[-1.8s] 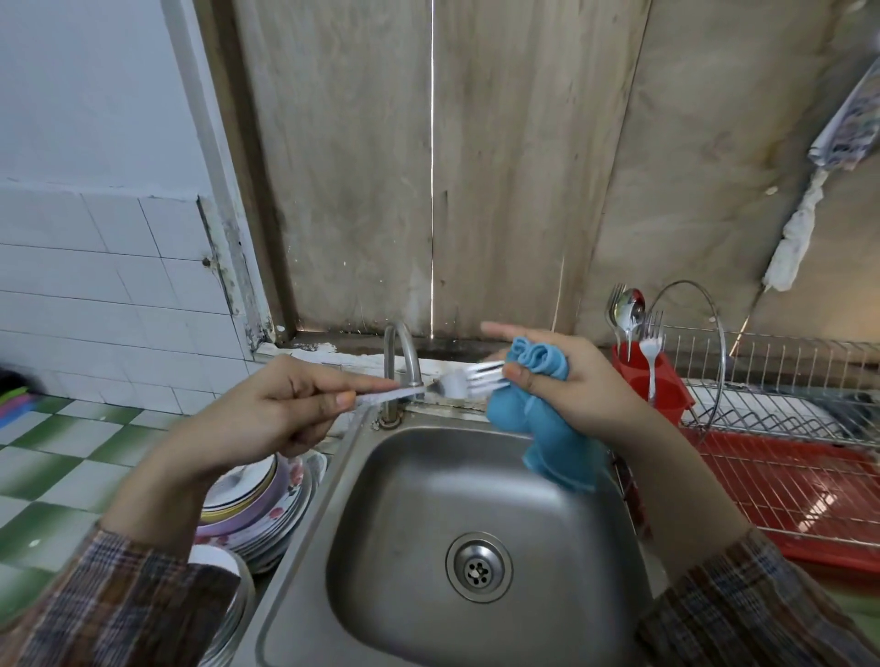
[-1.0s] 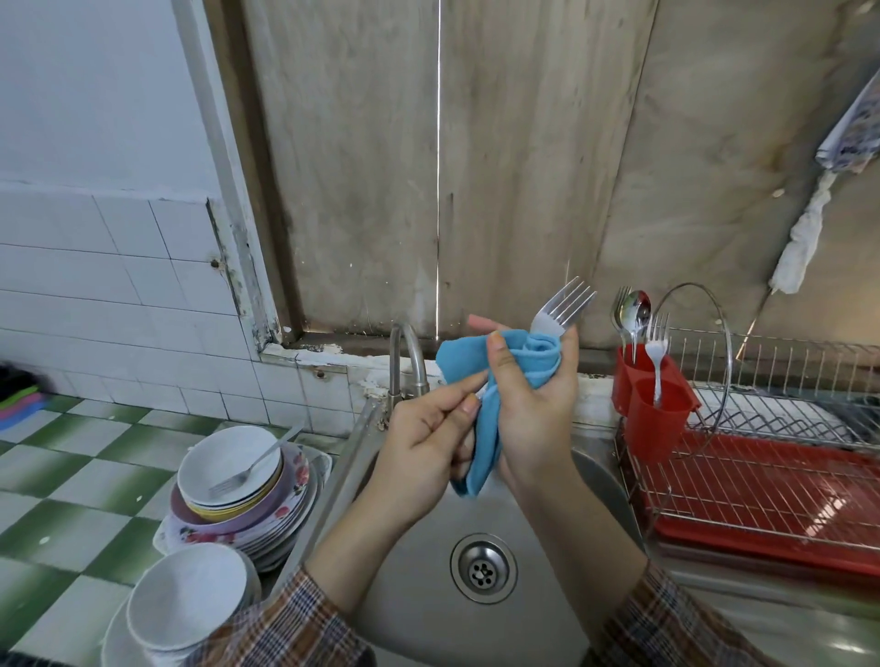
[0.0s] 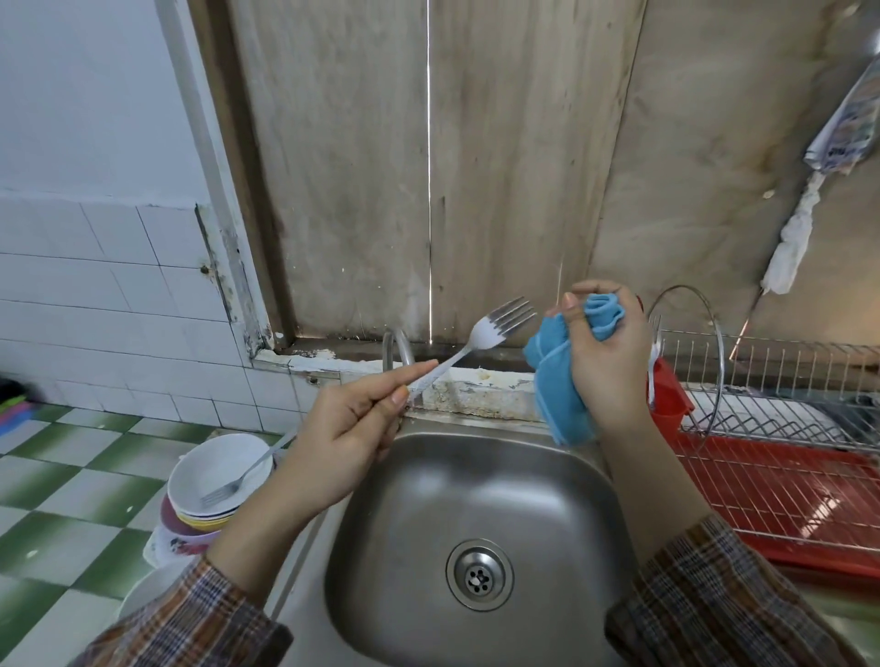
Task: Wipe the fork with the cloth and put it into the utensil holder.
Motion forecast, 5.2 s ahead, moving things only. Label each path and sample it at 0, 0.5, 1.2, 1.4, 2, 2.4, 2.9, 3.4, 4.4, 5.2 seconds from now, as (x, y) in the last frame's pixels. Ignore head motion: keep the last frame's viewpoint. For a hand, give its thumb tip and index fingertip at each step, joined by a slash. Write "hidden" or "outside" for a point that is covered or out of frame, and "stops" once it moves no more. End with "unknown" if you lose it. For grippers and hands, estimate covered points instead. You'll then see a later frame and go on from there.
blue cloth: (561, 364) (583, 336) (707, 330) (707, 348) (699, 346) (697, 352) (703, 313) (605, 328) (229, 453) (260, 435)
metal fork: (465, 351) (548, 310) (633, 274) (657, 280) (655, 346) (644, 359) (650, 364) hidden hidden hidden
metal fork: (247, 472) (247, 472) (247, 472) (247, 472) (247, 472) (247, 472) (247, 472) (247, 472) (245, 491) (276, 431)
left hand: (406, 387)/(434, 359) (507, 372)/(533, 330) (619, 265)/(612, 251) (642, 270)/(633, 256) (650, 345)/(637, 331) (642, 357)/(625, 348) (641, 362)/(626, 350) (530, 376)/(533, 307) (209, 473)/(226, 452) (238, 463)/(235, 454)
right hand: (563, 291)/(571, 289) (571, 270)/(579, 240) (701, 279)/(707, 241) (702, 304)/(708, 288) (700, 313)/(713, 291) (701, 313)/(714, 290) (695, 312)/(702, 294) (613, 360)/(617, 309) (230, 459)/(219, 436) (260, 438)/(263, 399)

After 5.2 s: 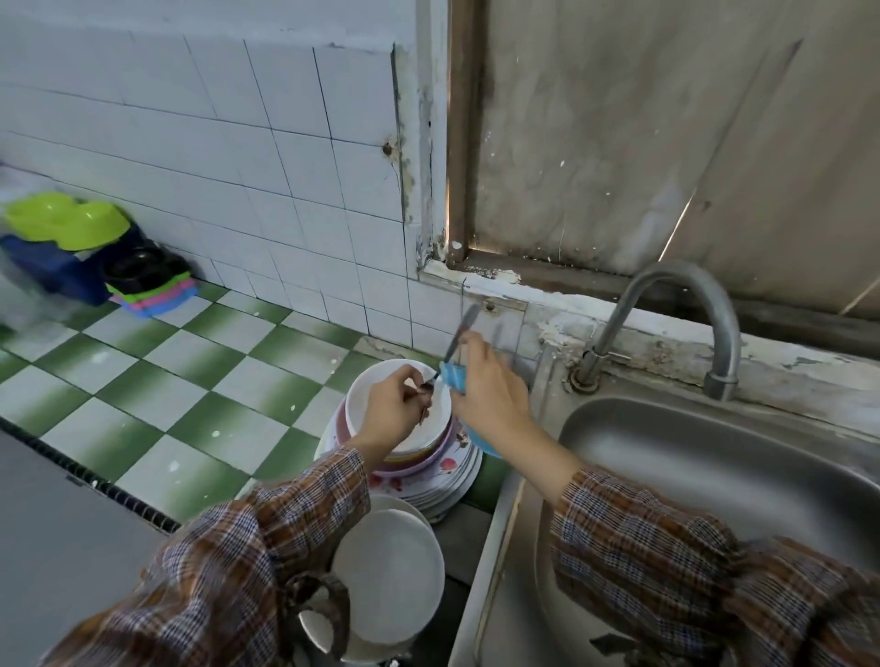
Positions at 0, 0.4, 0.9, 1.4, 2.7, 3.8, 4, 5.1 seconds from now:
blue cloth: (455, 380) (602, 457) (817, 544) outside outside outside outside outside
metal fork: (443, 360) (510, 349) (767, 346) outside outside outside outside outside
left hand: (417, 399)/(420, 392) (526, 412)/(519, 401) (780, 501)/(809, 482) outside outside outside outside outside
right hand: (455, 383)/(459, 335) (586, 391)/(601, 395) (828, 448)/(796, 451) outside outside outside outside outside

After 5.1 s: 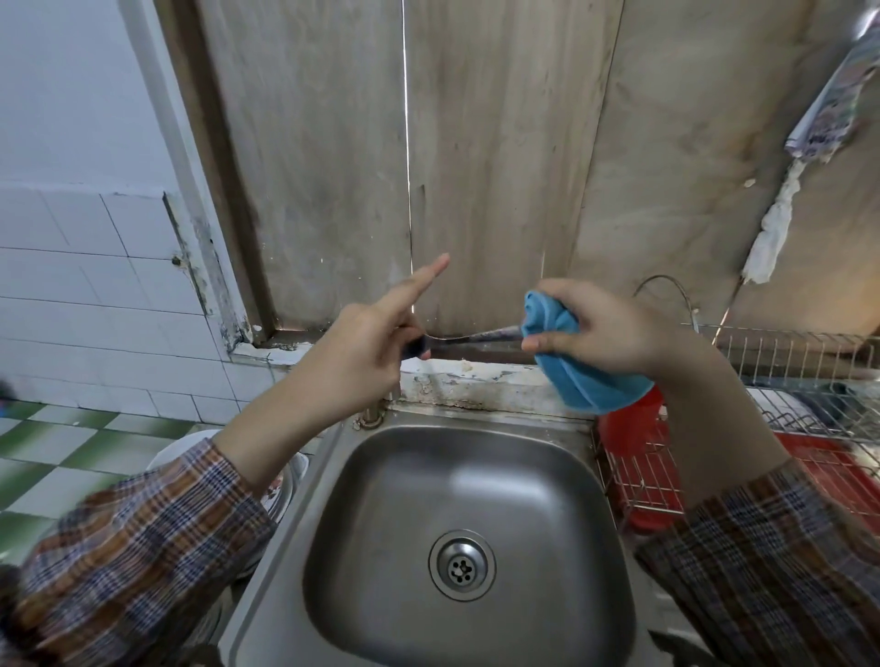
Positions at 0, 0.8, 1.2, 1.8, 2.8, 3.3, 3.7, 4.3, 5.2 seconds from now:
blue cloth: (575, 369) (499, 415) (511, 423) (512, 398) (470, 373) (455, 384) (441, 414) (462, 434) (461, 451)
metal fork: (467, 338) (425, 360) (425, 374) (432, 378) (464, 345) (461, 405) (427, 365) (436, 370) (400, 310)
left hand: (404, 330)/(442, 242) (413, 345)/(484, 255) (404, 360)/(476, 284) (382, 361)/(408, 300) (407, 390)/(413, 330) (432, 307)/(391, 253) (400, 297)/(362, 238) (435, 347)/(391, 272) (399, 286)/(338, 220)
right hand: (515, 344)/(536, 332) (422, 381)/(441, 357) (441, 396)/(474, 378) (499, 329)/(518, 339) (508, 298)/(484, 288) (434, 340)/(422, 338) (416, 388)/(412, 385) (434, 410)/(431, 408) (436, 393)/(440, 391)

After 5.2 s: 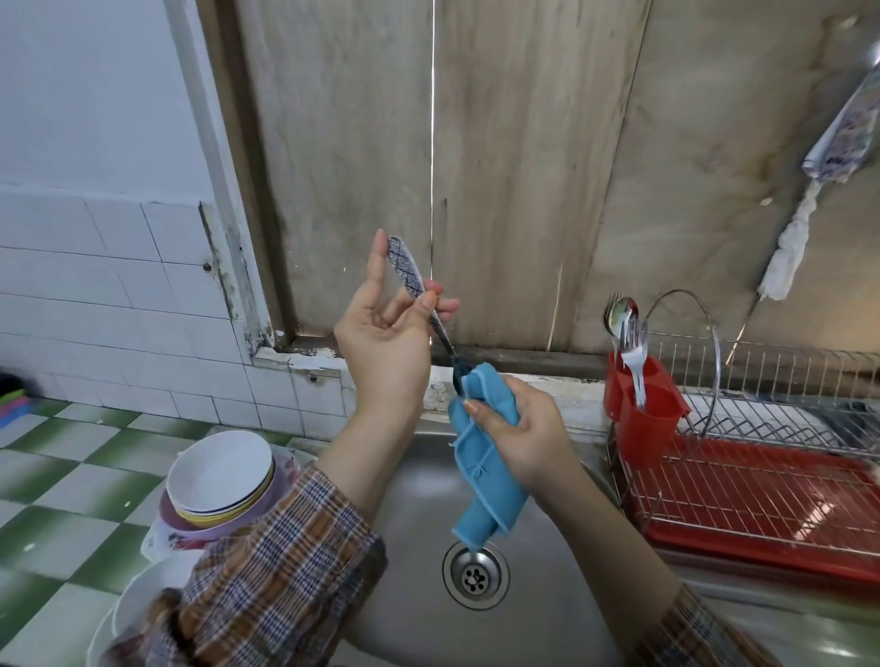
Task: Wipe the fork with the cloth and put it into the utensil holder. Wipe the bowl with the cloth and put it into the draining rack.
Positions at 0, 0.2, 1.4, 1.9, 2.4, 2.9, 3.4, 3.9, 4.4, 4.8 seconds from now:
blue cloth: (487, 454) (486, 452) (572, 353) (701, 335) (696, 353) (696, 342) (689, 343) (668, 361) (410, 402) (272, 449)
metal fork: (433, 316) (446, 314) (545, 355) (603, 347) (658, 316) (655, 376) (643, 378) (634, 373) (625, 367) (625, 367)
left hand: (432, 294)/(379, 231) (452, 303)/(407, 237) (543, 354)/(556, 341) (612, 308)/(627, 240) (659, 280)/(671, 224) (670, 339)/(689, 304) (651, 356)/(661, 315) (606, 391)/(590, 323) (394, 445)/(375, 383) (243, 481)/(244, 448)
right hand: (463, 397)/(468, 396) (458, 394)/(465, 394) (566, 338)/(572, 332) (703, 304)/(707, 261) (699, 343)/(707, 314) (700, 345)/(705, 310) (696, 348)/(699, 312) (654, 369)/(678, 313) (408, 426)/(407, 370) (274, 466)/(268, 424)

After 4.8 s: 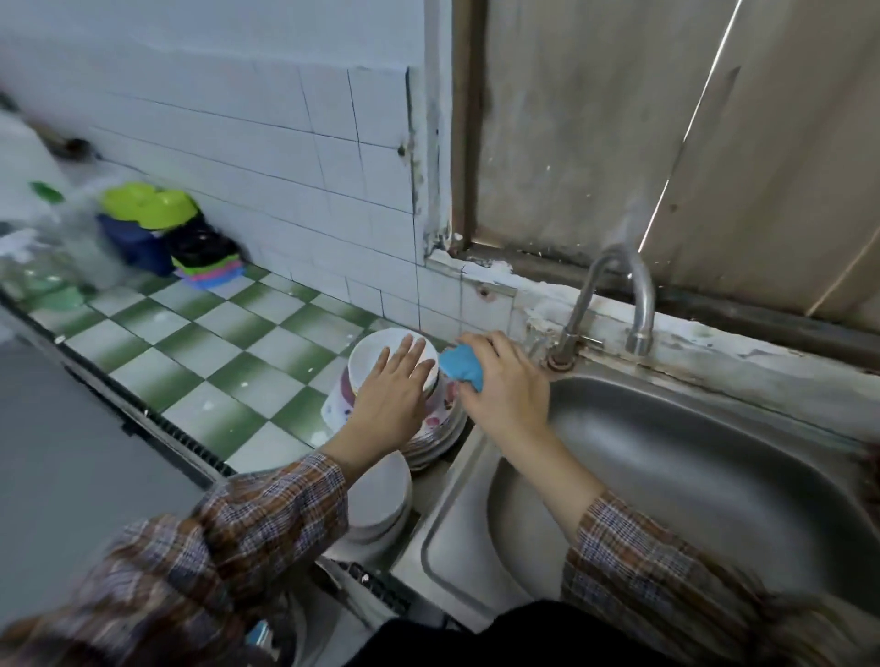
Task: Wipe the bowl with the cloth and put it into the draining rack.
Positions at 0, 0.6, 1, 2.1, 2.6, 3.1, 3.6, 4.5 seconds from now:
blue cloth: (462, 366) (404, 391) (404, 394) (415, 363) (429, 365) (457, 309) (648, 322) outside
white bowl with blue stripe: (388, 360) (397, 367) (398, 369) (390, 371) (400, 366) (413, 342) (561, 294) outside
left hand: (425, 389)/(426, 354) (376, 407)/(378, 406) (380, 406)/(379, 399) (387, 377)/(396, 339) (382, 342)/(375, 314) (373, 307)/(374, 298) (529, 263)/(547, 243) outside
right hand: (462, 384)/(460, 338) (404, 398)/(401, 379) (398, 401)/(400, 380) (409, 354)/(409, 330) (432, 331)/(458, 319) (470, 275)/(474, 256) (647, 298)/(668, 221) outside

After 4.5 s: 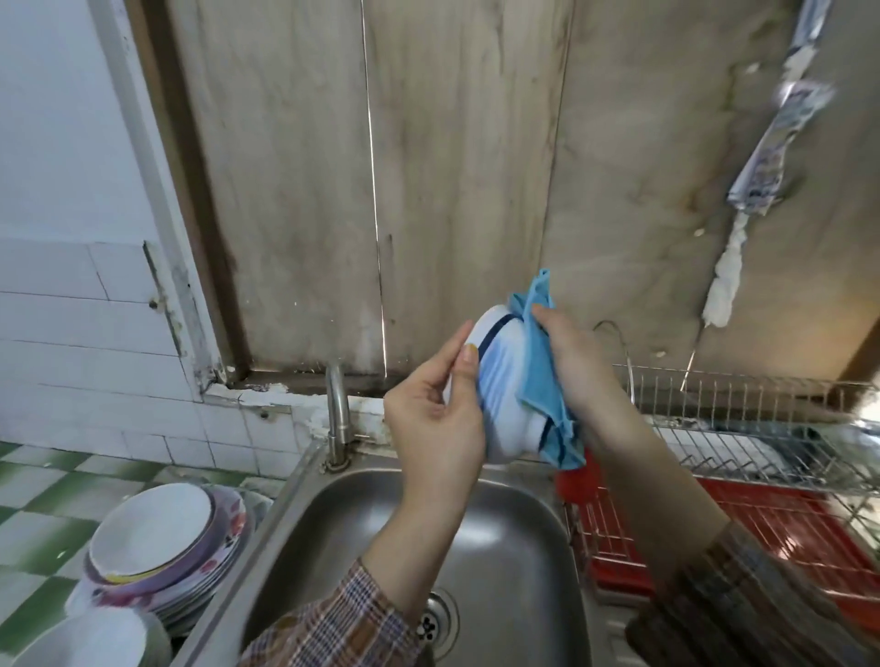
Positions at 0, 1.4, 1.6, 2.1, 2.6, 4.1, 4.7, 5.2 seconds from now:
blue cloth: (545, 371) (492, 401) (444, 401) (461, 415) (425, 439) (483, 432) (463, 404) (349, 421)
white bowl with blue stripe: (500, 385) (420, 388) (396, 407) (412, 409) (405, 430) (423, 420) (383, 432) (382, 420)
left hand: (470, 347)/(477, 320) (362, 339)/(378, 330) (384, 349)/(388, 333) (384, 357)/(391, 343) (356, 391)/(367, 386) (360, 359)/(370, 353) (337, 382)/(344, 357) (332, 382)/(342, 348)
right hand: (527, 305)/(508, 330) (484, 338)/(469, 346) (433, 341)/(434, 323) (455, 363)/(459, 341) (418, 440)/(441, 383) (493, 365)/(476, 403) (484, 332)/(470, 364) (326, 411)/(327, 396)

